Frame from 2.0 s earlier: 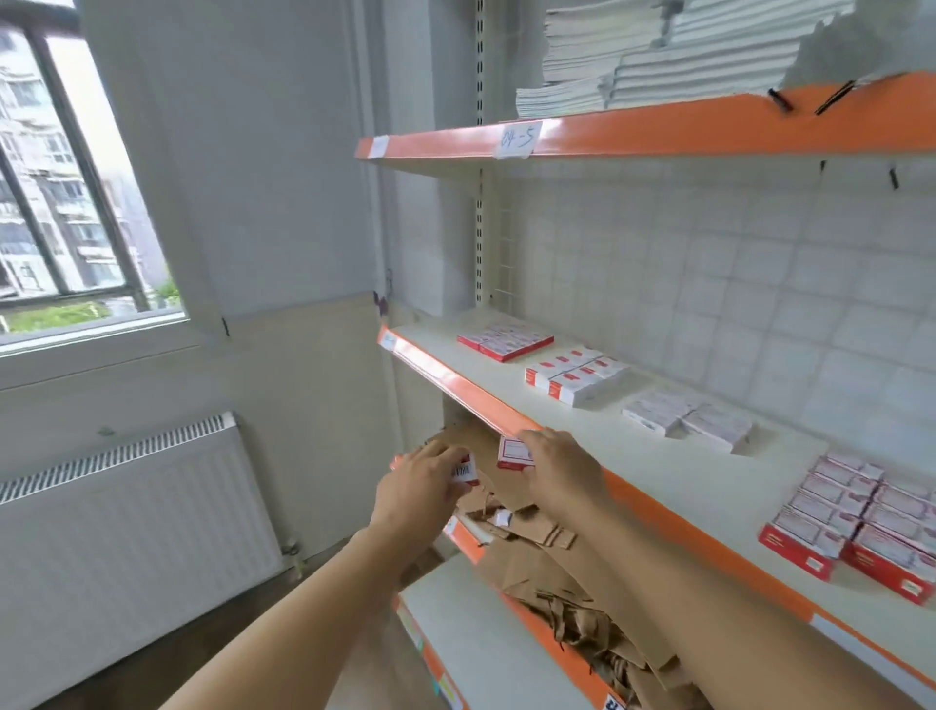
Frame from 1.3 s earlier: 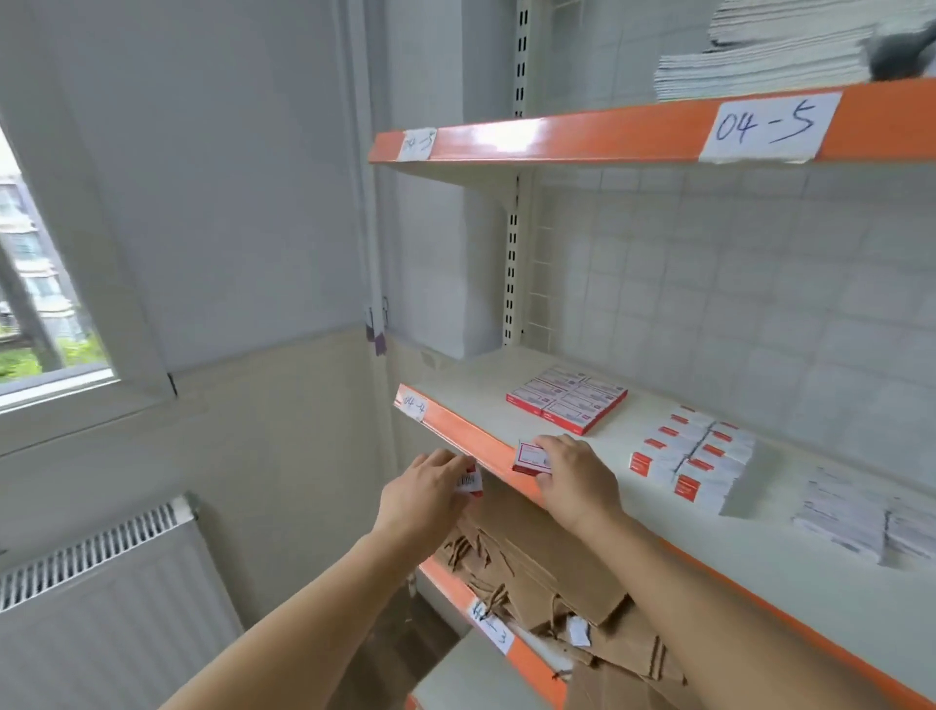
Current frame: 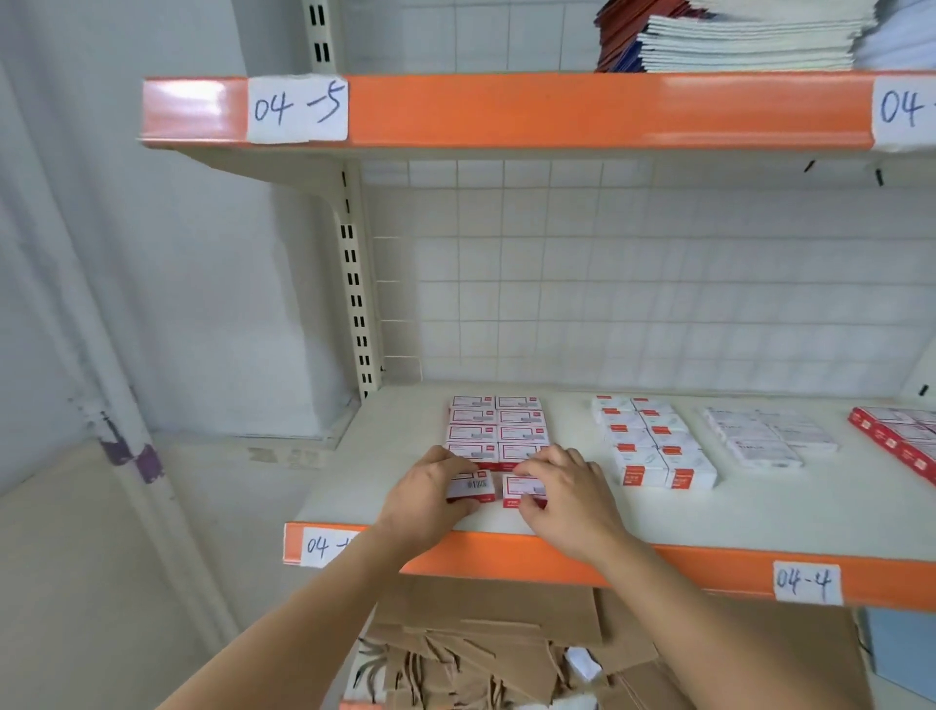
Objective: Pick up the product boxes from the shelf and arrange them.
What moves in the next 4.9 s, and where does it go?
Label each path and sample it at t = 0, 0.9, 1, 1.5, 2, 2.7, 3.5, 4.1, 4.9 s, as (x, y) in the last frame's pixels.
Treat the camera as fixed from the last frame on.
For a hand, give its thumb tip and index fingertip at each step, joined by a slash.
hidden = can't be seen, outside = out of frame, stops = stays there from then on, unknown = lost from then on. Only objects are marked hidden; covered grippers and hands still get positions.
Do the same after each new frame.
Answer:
left hand: (475, 496)/(474, 462) (472, 495)/(483, 467) (473, 486)/(488, 461) (480, 476)/(495, 457) (566, 469)/(558, 445) outside outside outside outside
right hand: (518, 489)/(509, 465) (527, 490)/(518, 469) (526, 486)/(514, 468) (530, 477)/(527, 454) (601, 472)/(611, 439) outside outside outside outside

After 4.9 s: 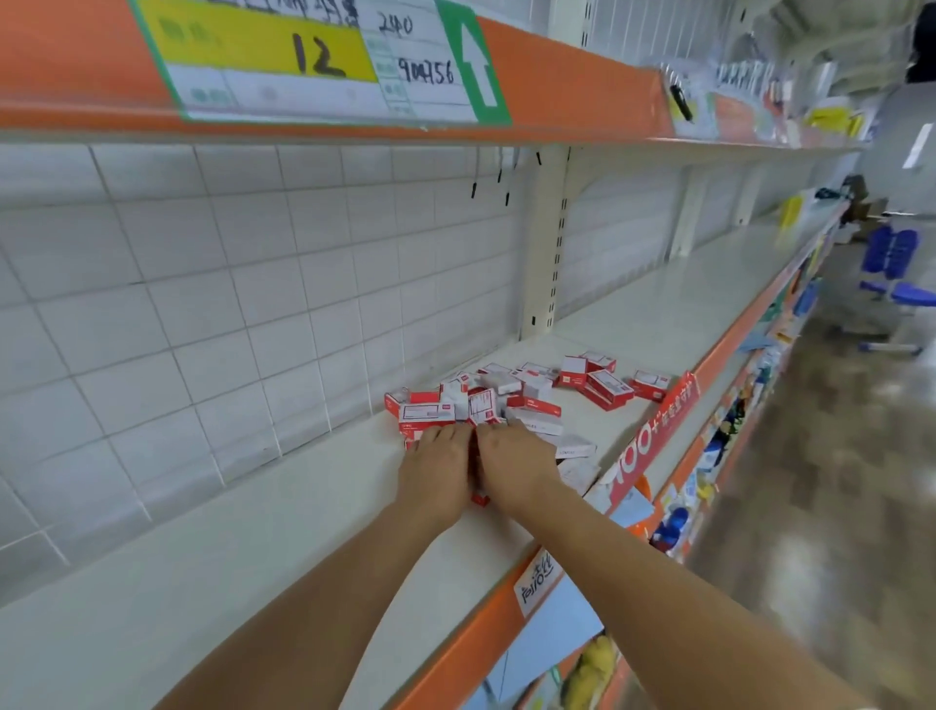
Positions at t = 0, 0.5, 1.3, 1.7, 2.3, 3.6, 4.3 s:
red and white staple box: hidden hidden (275, 615) outside hidden hidden hidden
left hand: (472, 459)/(474, 423) (464, 448)/(461, 418) (177, 680)/(162, 617) unknown
right hand: (489, 451)/(483, 440) (472, 439)/(486, 423) (305, 599)/(261, 564) outside unknown

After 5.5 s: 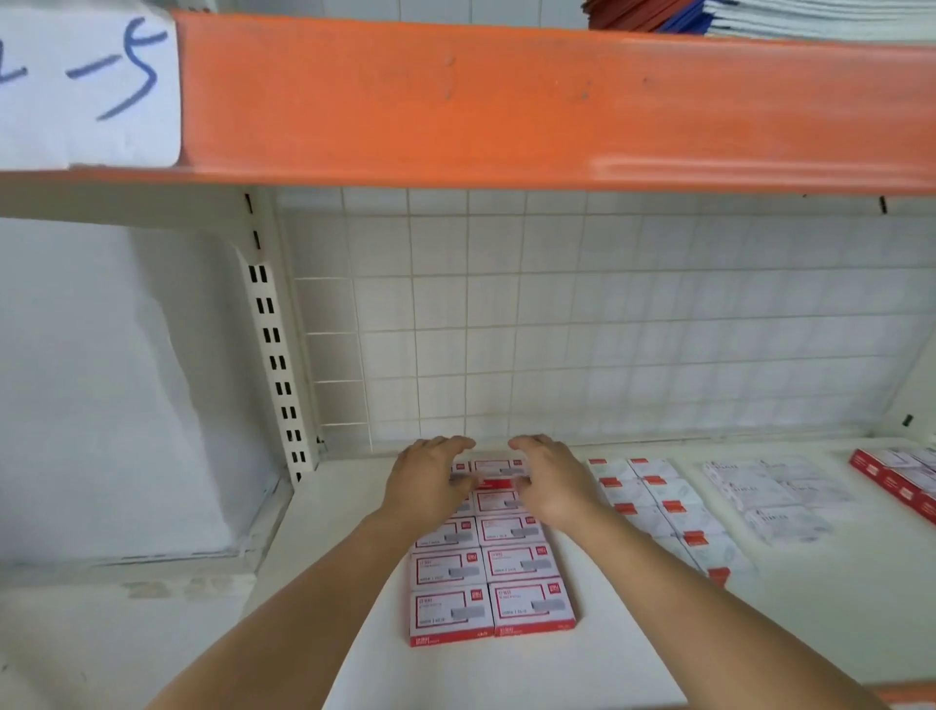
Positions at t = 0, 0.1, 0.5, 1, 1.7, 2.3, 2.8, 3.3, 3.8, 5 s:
red and white staple box: (458, 473) (454, 474) (439, 478) stops
left hand: (479, 467)/(473, 431) (502, 471)/(495, 437) (688, 515)/(672, 472) outside outside outside outside outside outside outside
right hand: (515, 471)/(506, 431) (535, 471)/(530, 434) (727, 516)/(732, 476) outside outside outside outside outside outside outside

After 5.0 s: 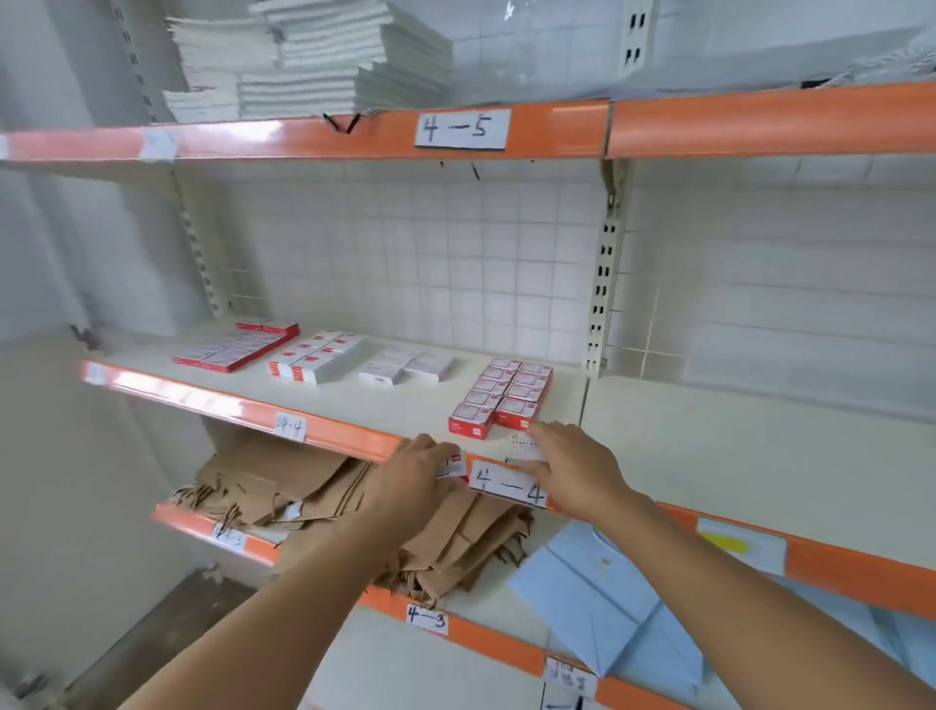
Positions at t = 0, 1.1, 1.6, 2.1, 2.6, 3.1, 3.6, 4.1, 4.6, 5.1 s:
red and white staple box: (452, 466) (365, 393) (371, 396) (375, 397) (370, 395) (319, 373) (238, 347) (235, 331) stops
small white box: (525, 448) (397, 388) (411, 391) (411, 384) stops
left hand: (462, 472)/(461, 444) (370, 394)/(377, 375) (373, 366)/(386, 361) (374, 368)/(387, 372) (357, 360)/(367, 358) (267, 356)/(276, 348) (184, 338)/(196, 333) (192, 322)/(203, 316) (223, 323)/(233, 310) (227, 325)/(238, 318)
right hand: (520, 452)/(526, 430) (387, 393)/(401, 373) (410, 394)/(416, 375) (414, 385)/(421, 370) (359, 395)/(369, 375) (317, 372)/(323, 350) (234, 348)/(245, 329) (235, 334)/(241, 313) (239, 330)/(247, 318) (239, 328)/(249, 318)

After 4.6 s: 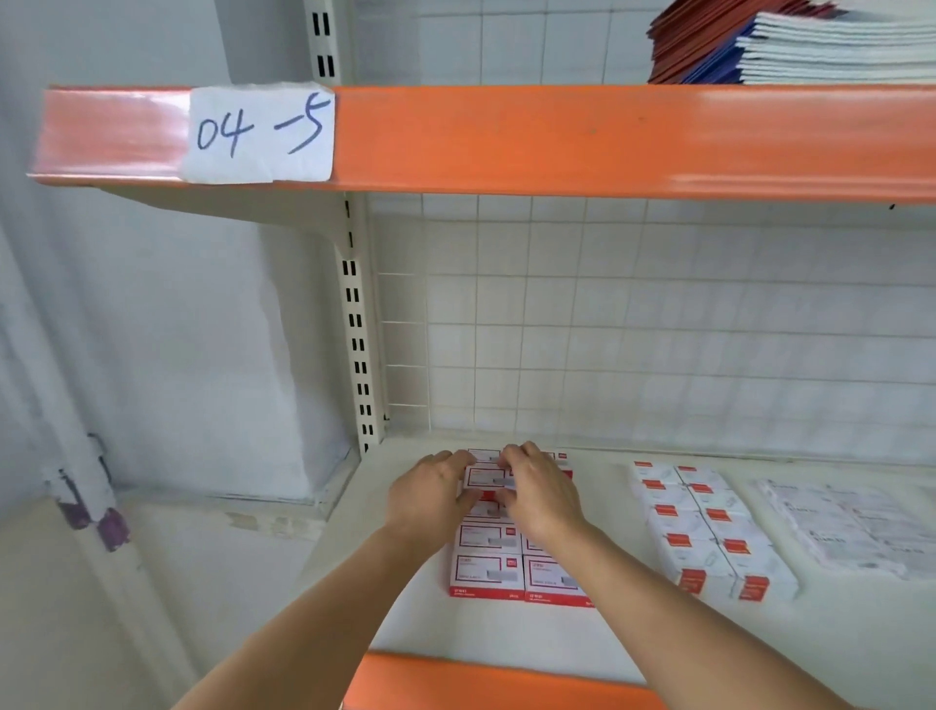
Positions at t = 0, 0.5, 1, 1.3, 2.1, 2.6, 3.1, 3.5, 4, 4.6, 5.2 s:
left hand: (477, 477)/(474, 446) (474, 476)/(475, 456) (607, 503)/(606, 469) (805, 555)/(795, 518) outside outside outside outside outside outside outside
right hand: (499, 483)/(498, 456) (498, 479)/(499, 456) (659, 495)/(670, 467) (932, 587)/outside outside outside outside outside outside outside outside

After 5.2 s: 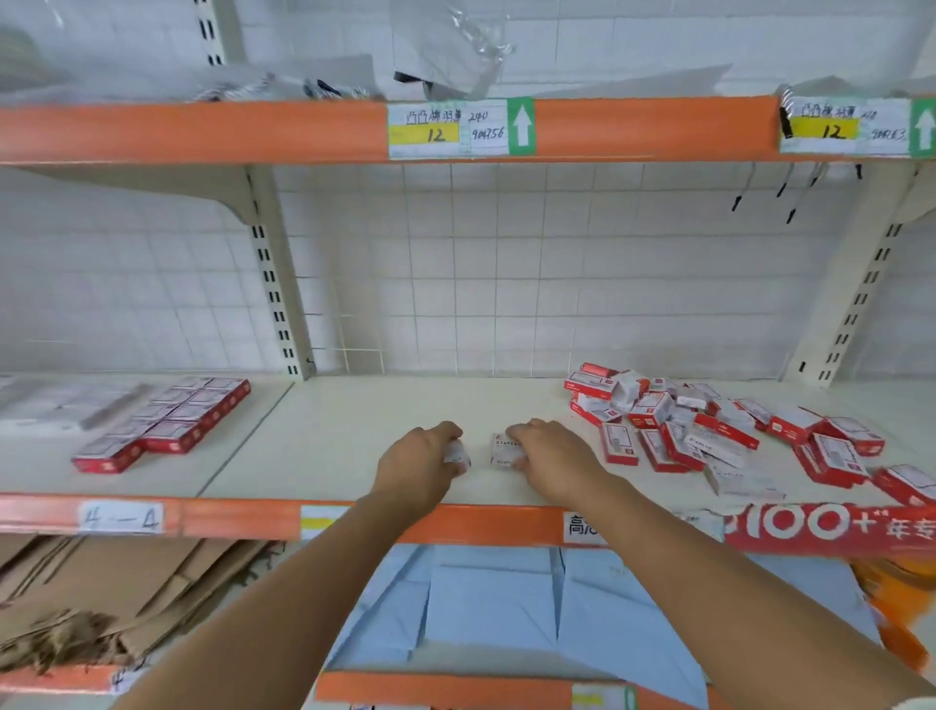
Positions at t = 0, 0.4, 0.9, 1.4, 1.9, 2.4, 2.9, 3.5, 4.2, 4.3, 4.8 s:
small white box: (456, 454) (263, 503) outside outside outside outside outside (7, 432) (9, 433) (10, 433) outside
small white box: (506, 451) (329, 474) (43, 532) outside (26, 435) (24, 442) (28, 435) stops
left hand: (459, 456)/(457, 425) (259, 505)/(268, 477) outside outside outside outside outside outside/(5, 406) outside/(0, 417) outside/(1, 419) outside/(7, 411)
right hand: (513, 454)/(507, 429) (341, 474)/(336, 453) (56, 532)/(46, 502) outside (22, 440)/(36, 417) (24, 444)/(42, 420) (33, 437)/(48, 419) (43, 433)/(55, 416) (38, 432)/(61, 417) (38, 432)/(63, 416) (31, 427)/(64, 406)

